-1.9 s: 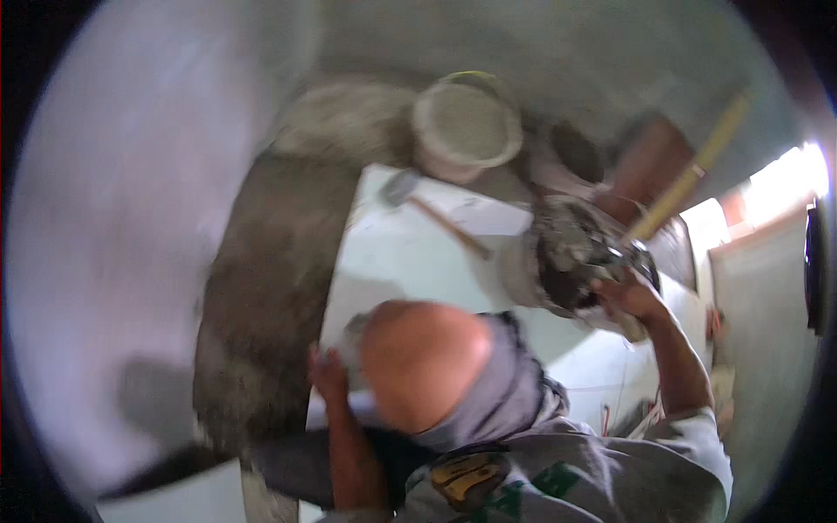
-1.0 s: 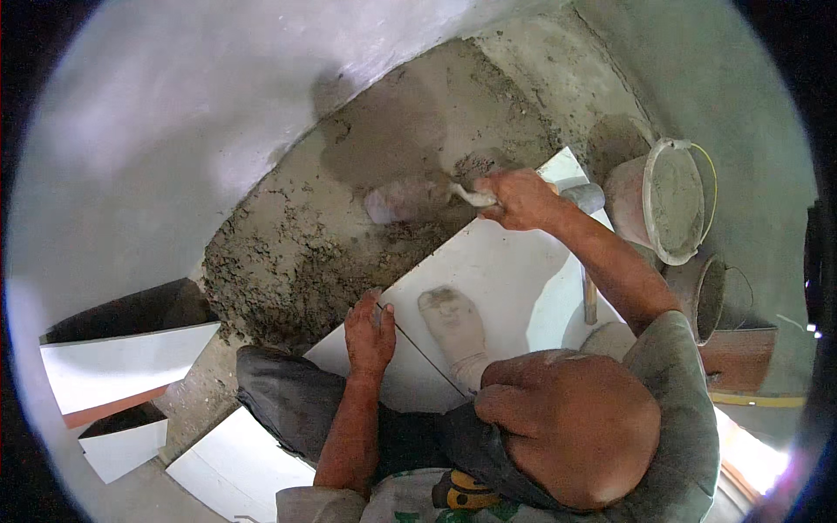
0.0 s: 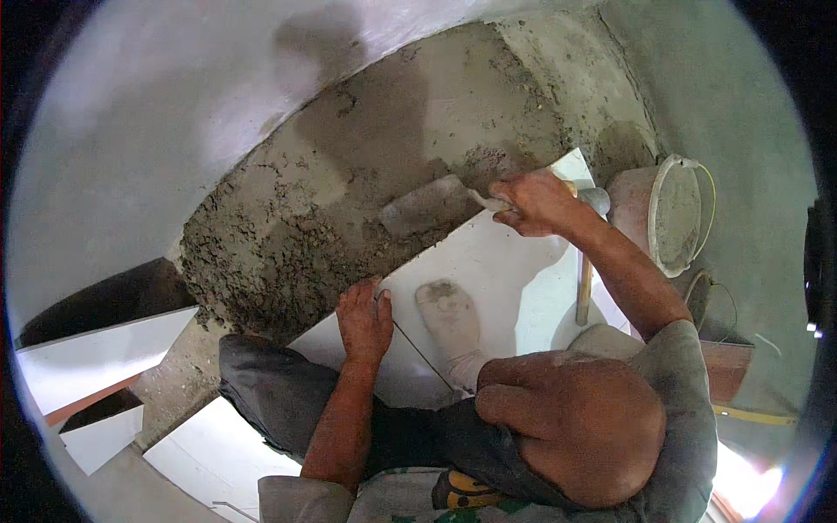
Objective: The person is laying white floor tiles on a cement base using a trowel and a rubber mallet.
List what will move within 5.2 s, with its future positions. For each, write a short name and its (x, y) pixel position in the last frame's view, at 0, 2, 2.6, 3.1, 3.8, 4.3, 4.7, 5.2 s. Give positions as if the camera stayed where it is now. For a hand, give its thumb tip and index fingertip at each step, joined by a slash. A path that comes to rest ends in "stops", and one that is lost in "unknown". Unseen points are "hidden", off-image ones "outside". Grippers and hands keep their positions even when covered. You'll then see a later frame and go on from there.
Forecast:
steel trowel with wooden handle: (450, 201) (435, 161) (399, 183) (395, 190) (436, 204) (467, 151) (428, 197) (493, 109)
right hand: (503, 222)/(502, 197) (472, 165)/(498, 155) (435, 185)/(457, 177) (426, 191)/(450, 188) (463, 208)/(485, 211) (477, 175)/(485, 193) (439, 231)/(463, 240) (489, 199)/(506, 175)

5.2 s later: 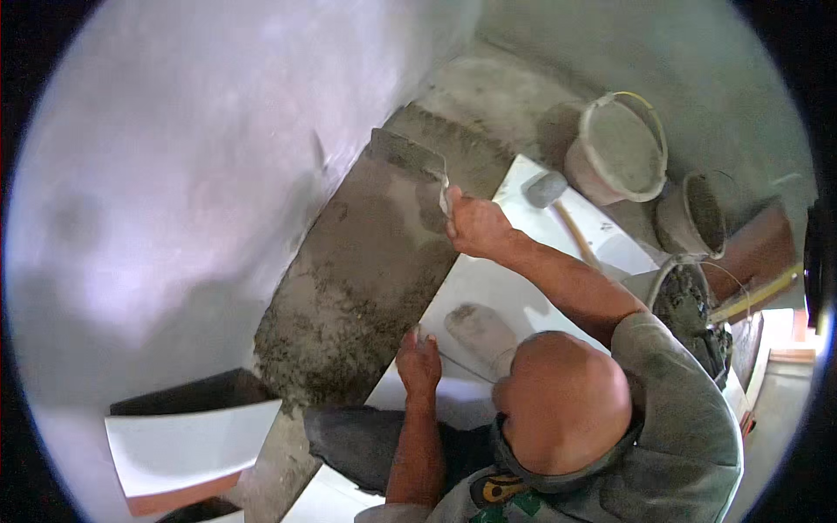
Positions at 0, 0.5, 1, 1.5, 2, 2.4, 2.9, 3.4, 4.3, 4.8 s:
steel trowel with wooden handle: (426, 166) (706, 292) (695, 359) (682, 360) (676, 351) (678, 345) (676, 351) (674, 343) (592, 278) (381, 233)
left hand: (432, 337)/(417, 328) (432, 323)/(413, 310) (425, 324)/(409, 311) (424, 320)/(410, 310) (426, 321)/(421, 306) (433, 321)/(416, 311) (417, 328)/(410, 320) (416, 320)/(404, 312) (435, 328)/(418, 321) (405, 350)/(391, 344)
right hand: (457, 226)/(461, 204) (700, 331)/(709, 320) (687, 407)/(697, 393) (672, 399)/(672, 397) (668, 387)/(670, 384) (667, 378)/(670, 381) (666, 383)/(670, 385) (663, 357)/(661, 360) (607, 308)/(602, 309) (387, 270)/(388, 266)

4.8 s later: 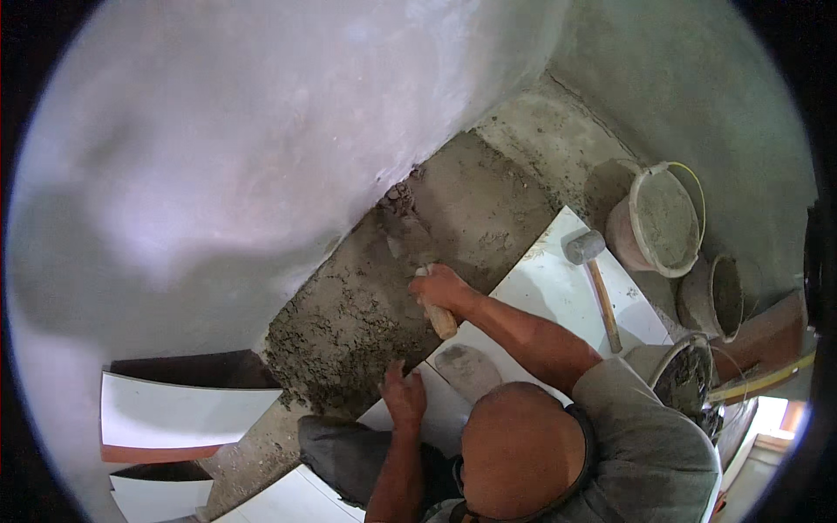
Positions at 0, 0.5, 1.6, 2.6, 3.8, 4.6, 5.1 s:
steel trowel with wooden handle: (417, 256) (455, 225) (422, 226) (396, 255) (456, 194) (436, 214) (378, 277)
left hand: (415, 373)/(402, 364) (427, 372)/(413, 357) (421, 368)/(405, 354) (406, 374)/(390, 363) (397, 380)/(381, 371) (411, 375)/(396, 366) (411, 374)/(396, 365)
right hand: (415, 293)/(417, 290) (456, 242)/(467, 249) (425, 231)/(441, 238) (411, 267)/(425, 269) (468, 195)/(485, 207) (449, 220)/(460, 229) (389, 286)/(403, 288)

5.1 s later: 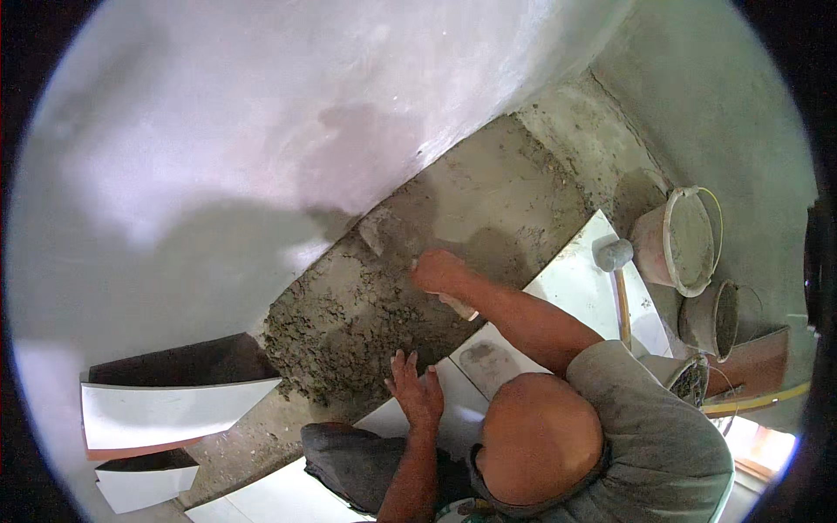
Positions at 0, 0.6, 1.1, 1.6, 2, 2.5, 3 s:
steel trowel with wooden handle: (402, 258) (477, 193) (408, 256) (498, 171) (481, 199) (450, 303) (713, 353)
left hand: (432, 367)/(415, 355) (418, 371)/(402, 360) (422, 371)/(405, 359) (419, 367)/(398, 355) (431, 364)/(414, 351) (438, 368)/(420, 349) (469, 350)/(437, 327)
right hand: (414, 269)/(428, 272) (491, 205)/(500, 206) (420, 272)/(430, 278) (513, 193)/(515, 192) (486, 215)/(485, 212) (474, 322)/(491, 324) (707, 387)/(712, 382)

